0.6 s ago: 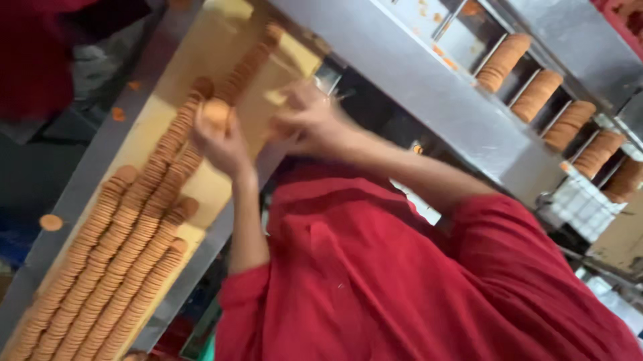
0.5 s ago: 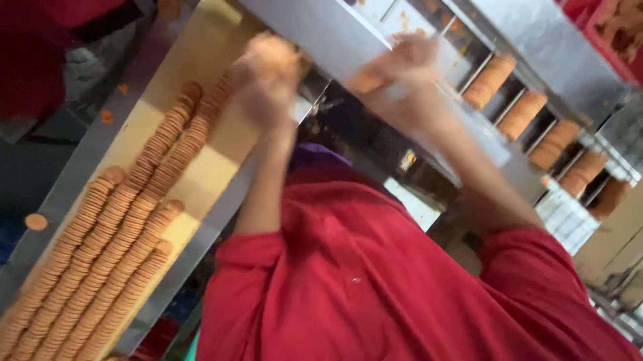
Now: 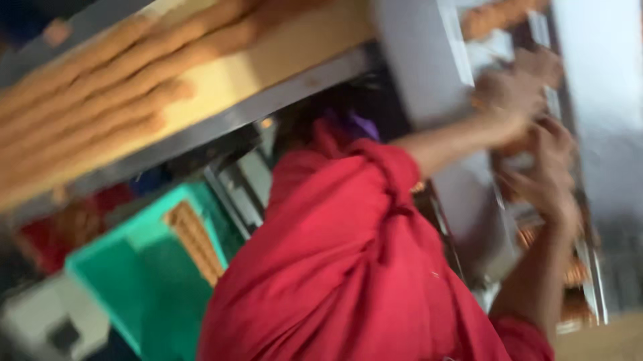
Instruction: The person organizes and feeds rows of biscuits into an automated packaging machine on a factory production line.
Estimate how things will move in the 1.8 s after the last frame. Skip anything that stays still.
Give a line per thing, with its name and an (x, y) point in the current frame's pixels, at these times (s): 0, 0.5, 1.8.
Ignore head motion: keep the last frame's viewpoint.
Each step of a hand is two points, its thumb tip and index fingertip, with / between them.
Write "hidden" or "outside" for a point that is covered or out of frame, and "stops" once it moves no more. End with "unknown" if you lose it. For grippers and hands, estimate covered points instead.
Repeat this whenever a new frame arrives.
short row of round biscuits: hidden (218, 82) (243, 81)
left hand: (517, 93)/(526, 75) (211, 116)/(185, 93) (237, 94)/(234, 71)
right hand: (503, 171)/(530, 127) (265, 79)/(250, 59) (249, 91)/(249, 68)

